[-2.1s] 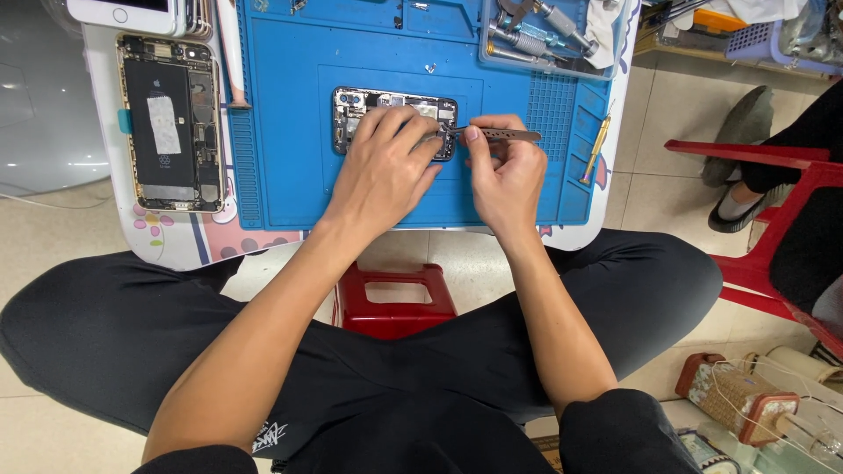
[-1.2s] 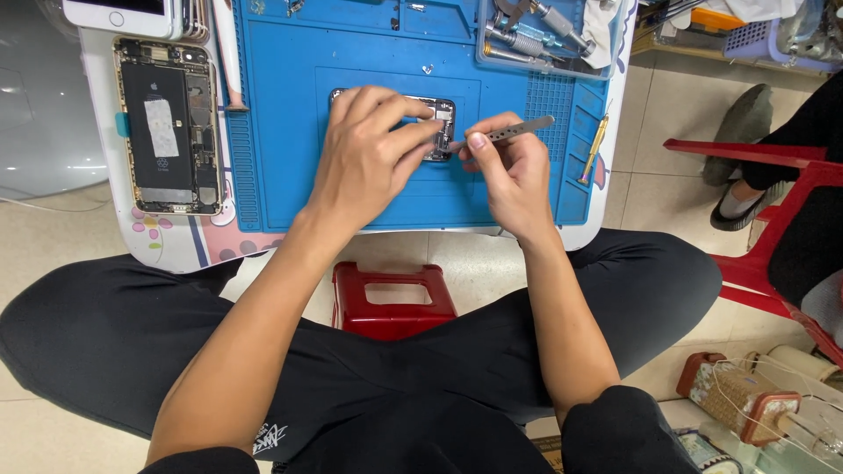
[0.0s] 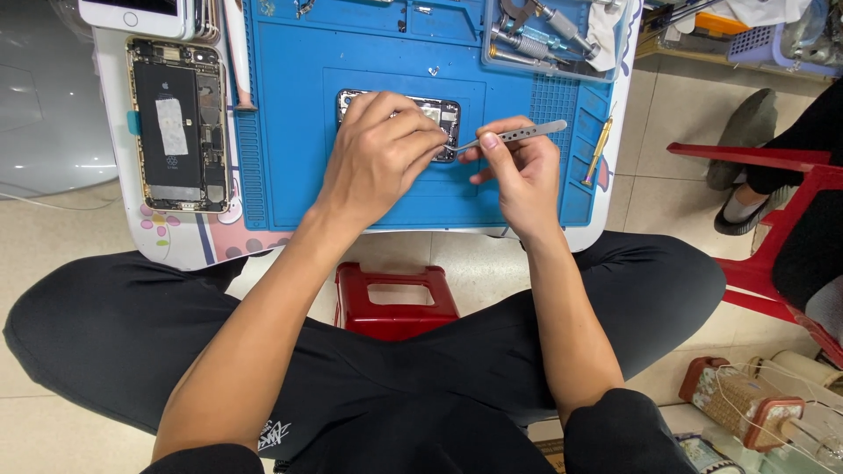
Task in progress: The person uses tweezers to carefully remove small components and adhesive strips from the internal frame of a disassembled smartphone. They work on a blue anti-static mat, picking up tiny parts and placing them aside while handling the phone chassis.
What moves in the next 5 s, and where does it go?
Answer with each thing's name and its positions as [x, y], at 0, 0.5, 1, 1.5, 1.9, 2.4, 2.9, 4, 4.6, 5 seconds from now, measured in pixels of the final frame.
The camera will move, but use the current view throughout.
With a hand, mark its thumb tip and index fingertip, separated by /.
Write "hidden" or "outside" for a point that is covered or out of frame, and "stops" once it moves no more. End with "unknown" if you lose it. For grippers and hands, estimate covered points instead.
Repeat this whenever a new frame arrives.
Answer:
perforated metal tweezers: [511, 136] [503, 138] [501, 142] [500, 143] [500, 146] [507, 145] [494, 147] [493, 158] stops
left hand: [442, 140]/[440, 144] [429, 136]/[426, 134] [437, 157]/[433, 150] [438, 161]/[435, 158] [443, 160]/[441, 146] [448, 158]/[439, 139] stops
right hand: [483, 136]/[474, 134] [480, 131]/[475, 129] [479, 133]/[476, 129] [478, 133]/[475, 129] [477, 135]/[475, 131] [483, 135]/[479, 132] [473, 140]/[472, 131] [470, 147]/[467, 138] stops

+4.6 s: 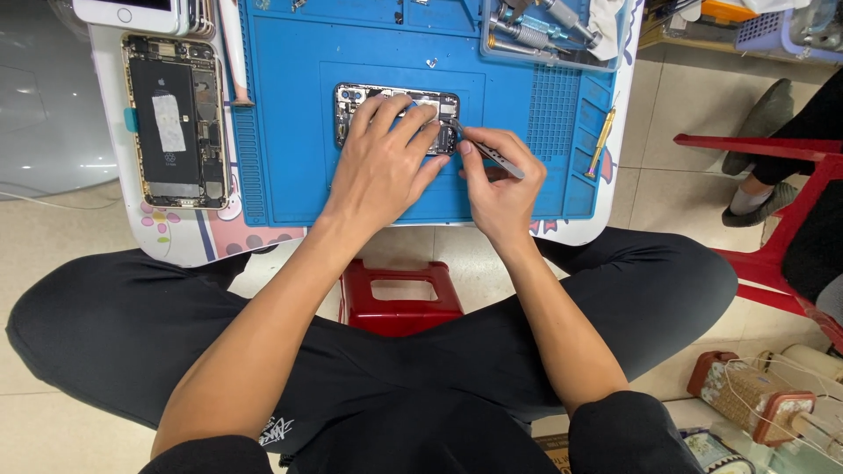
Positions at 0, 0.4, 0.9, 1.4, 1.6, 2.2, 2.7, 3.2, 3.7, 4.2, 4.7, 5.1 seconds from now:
perforated metal tweezers: [489, 151] [489, 152] [488, 149] [499, 141] [517, 136] [413, 180] [410, 183] [437, 165] [496, 144] [550, 170] [523, 200] [516, 201]
left hand: [444, 157]/[434, 129] [444, 157]/[434, 130] [447, 154]/[435, 123] [446, 152]/[433, 120] [427, 141]/[419, 108] [311, 129]/[298, 115] [325, 135]/[312, 119] [372, 166]/[362, 173] [315, 100]/[302, 108] [434, 147]/[427, 146] [457, 156]/[461, 151] [454, 154]/[460, 150]
right hand: [463, 140]/[462, 128] [464, 139]/[463, 130] [465, 139]/[463, 130] [477, 131]/[480, 117] [490, 128]/[499, 118] [393, 178]/[394, 179] [391, 181]/[391, 181] [412, 164]/[414, 167] [472, 142]/[480, 127] [528, 165]/[534, 154] [498, 176]/[488, 193] [493, 176]/[481, 195]

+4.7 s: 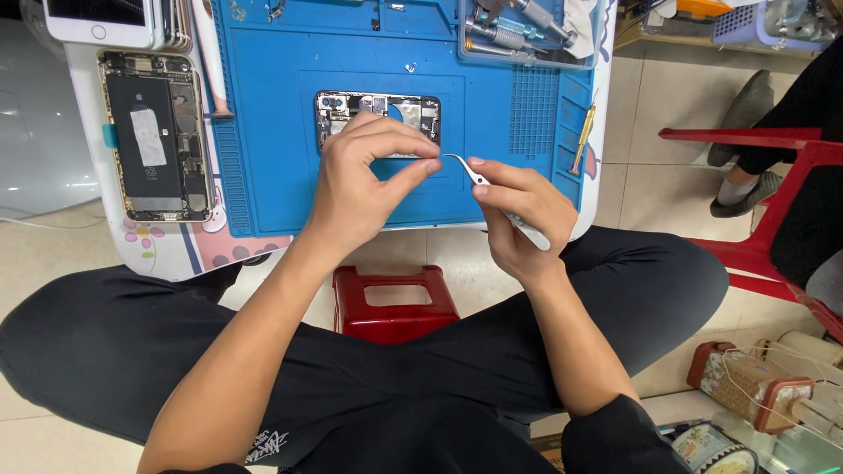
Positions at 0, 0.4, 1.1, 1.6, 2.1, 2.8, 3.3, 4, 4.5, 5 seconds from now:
perforated metal tweezers: [501, 201] [494, 202] [491, 199] [487, 196] [487, 154] [471, 143] stops
left hand: [435, 160]/[438, 156] [431, 159]/[436, 155] [427, 156]/[435, 151] [429, 158]/[435, 154] [412, 154]/[416, 140] [415, 159]/[416, 151] [420, 164]/[416, 144] [418, 162]/[421, 153] stops
right hand: [475, 179]/[466, 196] [471, 179]/[458, 198] [468, 177]/[454, 199] [462, 178]/[450, 198] [469, 149]/[464, 147] [454, 139]/[448, 135] stops

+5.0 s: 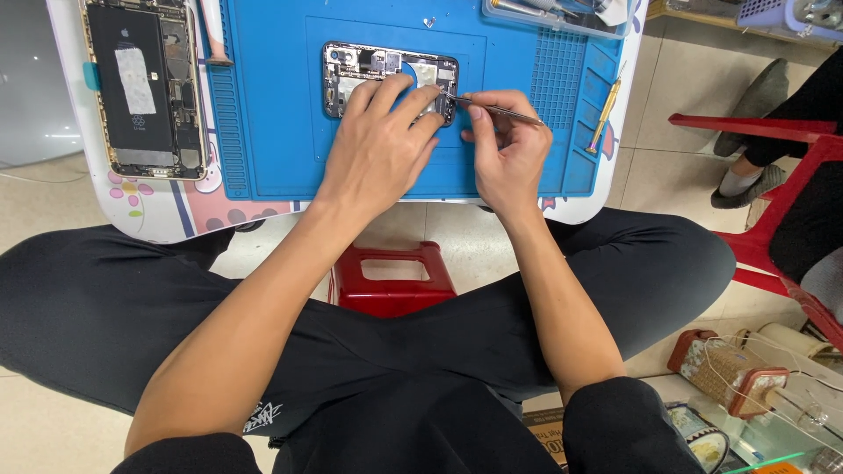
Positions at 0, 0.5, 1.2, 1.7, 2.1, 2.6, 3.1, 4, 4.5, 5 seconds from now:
perforated metal tweezers: [498, 109] [493, 108] [497, 105] [505, 110] [509, 107] [536, 105] [487, 142] [485, 151] stops
silver precision screwdriver: outside outside outside outside outside outside outside outside [531, 59] [507, 57]
right hand: [476, 105]/[471, 101] [476, 103]/[470, 96] [474, 100]/[468, 95] [475, 104]/[470, 99] [475, 105]/[470, 100] [499, 97]/[496, 94] [503, 143]/[481, 139] outside [507, 72]/[509, 72] [489, 63]/[485, 61]

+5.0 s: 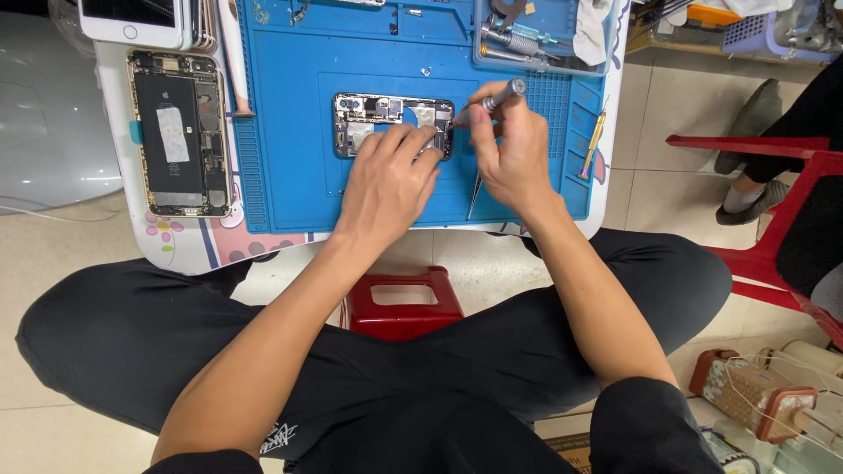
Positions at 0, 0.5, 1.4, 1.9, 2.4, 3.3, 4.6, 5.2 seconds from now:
silver precision screwdriver: [489, 104] [470, 114] [461, 122] [447, 119] [445, 107] [445, 112] hidden hidden
right hand: [478, 106]/[475, 103] [456, 117]/[460, 108] [444, 122]/[453, 117] [446, 97]/[449, 95] [446, 92]/[443, 87] [446, 97]/[440, 75] unknown

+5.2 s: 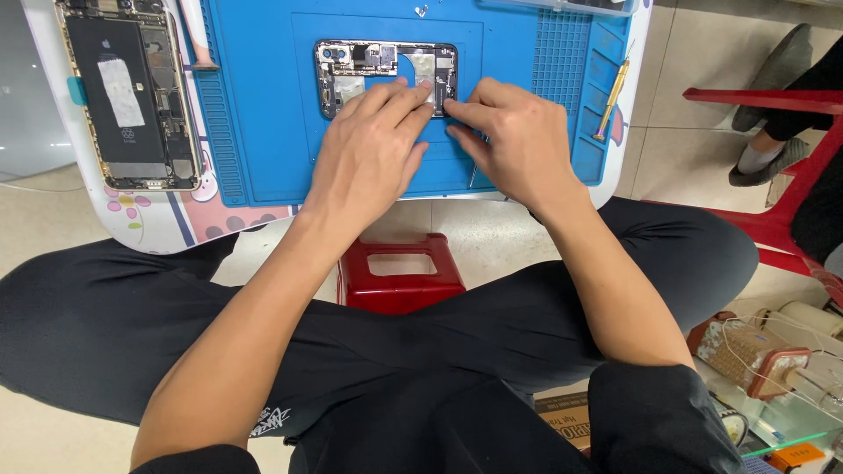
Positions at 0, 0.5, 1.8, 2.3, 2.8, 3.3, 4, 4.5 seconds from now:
perforated metal tweezers: [479, 155] [479, 155] [487, 176] [355, 180] [279, 70] [261, 99] [266, 157] [270, 168]
left hand: [423, 143]/[430, 103] [421, 137]/[433, 103] [397, 128]/[405, 89] [286, 122]/[278, 104] [289, 133]/[286, 126] [301, 107]/[292, 91] [280, 119]/[284, 106] [283, 133]/[287, 110]
right hand: [455, 121]/[448, 104] [450, 122]/[448, 103] [492, 147]/[491, 134] [462, 140]/[452, 134] [409, 60]/[372, 36] [407, 63]/[402, 62] [354, 111]/[351, 113] [333, 138]/[332, 133]

